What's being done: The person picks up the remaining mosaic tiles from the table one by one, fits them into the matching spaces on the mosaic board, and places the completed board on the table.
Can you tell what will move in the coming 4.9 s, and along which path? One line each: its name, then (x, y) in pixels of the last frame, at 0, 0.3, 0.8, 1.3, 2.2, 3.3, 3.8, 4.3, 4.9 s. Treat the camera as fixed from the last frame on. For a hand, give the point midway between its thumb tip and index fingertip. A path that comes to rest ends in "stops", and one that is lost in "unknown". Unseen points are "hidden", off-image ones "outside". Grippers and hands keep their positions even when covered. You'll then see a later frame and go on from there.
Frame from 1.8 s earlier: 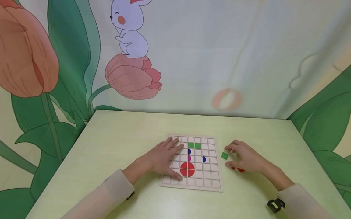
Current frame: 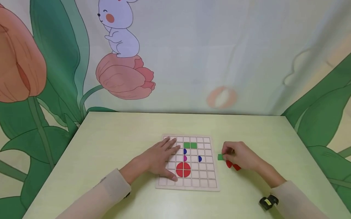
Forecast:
green square tile: (221, 157) (213, 148) (201, 144) stops
magenta semicircle tile: hidden hidden hidden hidden hidden (231, 144) (220, 144) (207, 146) (201, 150)
right hand: (219, 153) (212, 145) (201, 140) (200, 141) (221, 137) (227, 142) (216, 142) (203, 143) (198, 146)

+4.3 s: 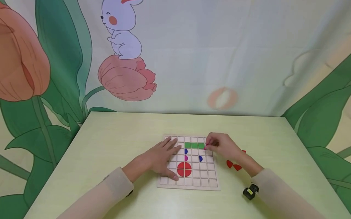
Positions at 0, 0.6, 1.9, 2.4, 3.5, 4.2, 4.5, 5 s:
magenta semicircle tile: (207, 147) (201, 151) (200, 154) stops
red quarter-circle tile: (243, 152) (243, 152) (243, 152) (242, 154) (232, 155) (232, 155) (236, 154) (226, 150)
right hand: (203, 144) (198, 146) (222, 137) (237, 149) (236, 152) (228, 153) (230, 152) (221, 147)

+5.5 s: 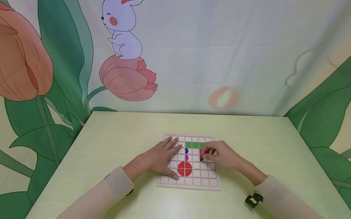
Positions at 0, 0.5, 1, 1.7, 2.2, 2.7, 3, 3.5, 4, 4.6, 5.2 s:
red quarter-circle tile: (203, 156) (197, 161) (196, 165) (195, 167) stops
red quarter-circle tile: (230, 165) (230, 165) (230, 165) (230, 165) (230, 165) (230, 165) (230, 165) (230, 165) (229, 161) (217, 162) (204, 165)
right hand: (200, 153) (195, 156) (195, 160) (193, 161) (192, 162) (220, 154) (225, 160) (225, 163) (225, 158) (212, 158) (200, 161)

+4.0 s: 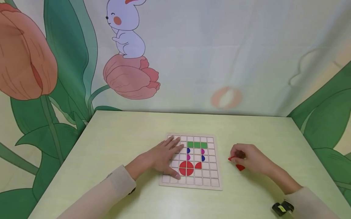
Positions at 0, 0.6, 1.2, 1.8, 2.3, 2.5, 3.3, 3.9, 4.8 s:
red quarter-circle tile: (231, 159) (219, 160) (207, 163) (205, 167) stops
right hand: (227, 156) (215, 156) (203, 159) (201, 161) (201, 161) (201, 162) (201, 161) (201, 162) (230, 154)

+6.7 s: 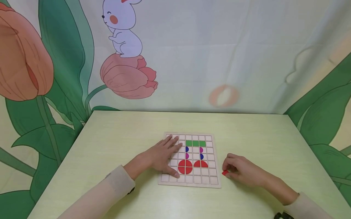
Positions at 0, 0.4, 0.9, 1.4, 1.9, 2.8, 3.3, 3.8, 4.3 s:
red quarter-circle tile: (225, 173) (226, 172) (223, 167) (198, 167) (198, 170) stops
right hand: (220, 169) (221, 168) (218, 163) (195, 162) (195, 164) (195, 167) (195, 167) (209, 157) (239, 156)

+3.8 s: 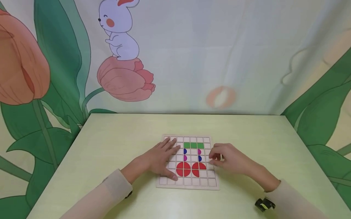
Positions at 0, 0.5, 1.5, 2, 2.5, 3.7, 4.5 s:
red quarter-circle tile: (247, 164) (247, 164) (244, 164) (242, 164) (239, 164) (214, 167) (207, 168)
right hand: (207, 158) (237, 156) (240, 161) (236, 161) (233, 162) (211, 160) (204, 162)

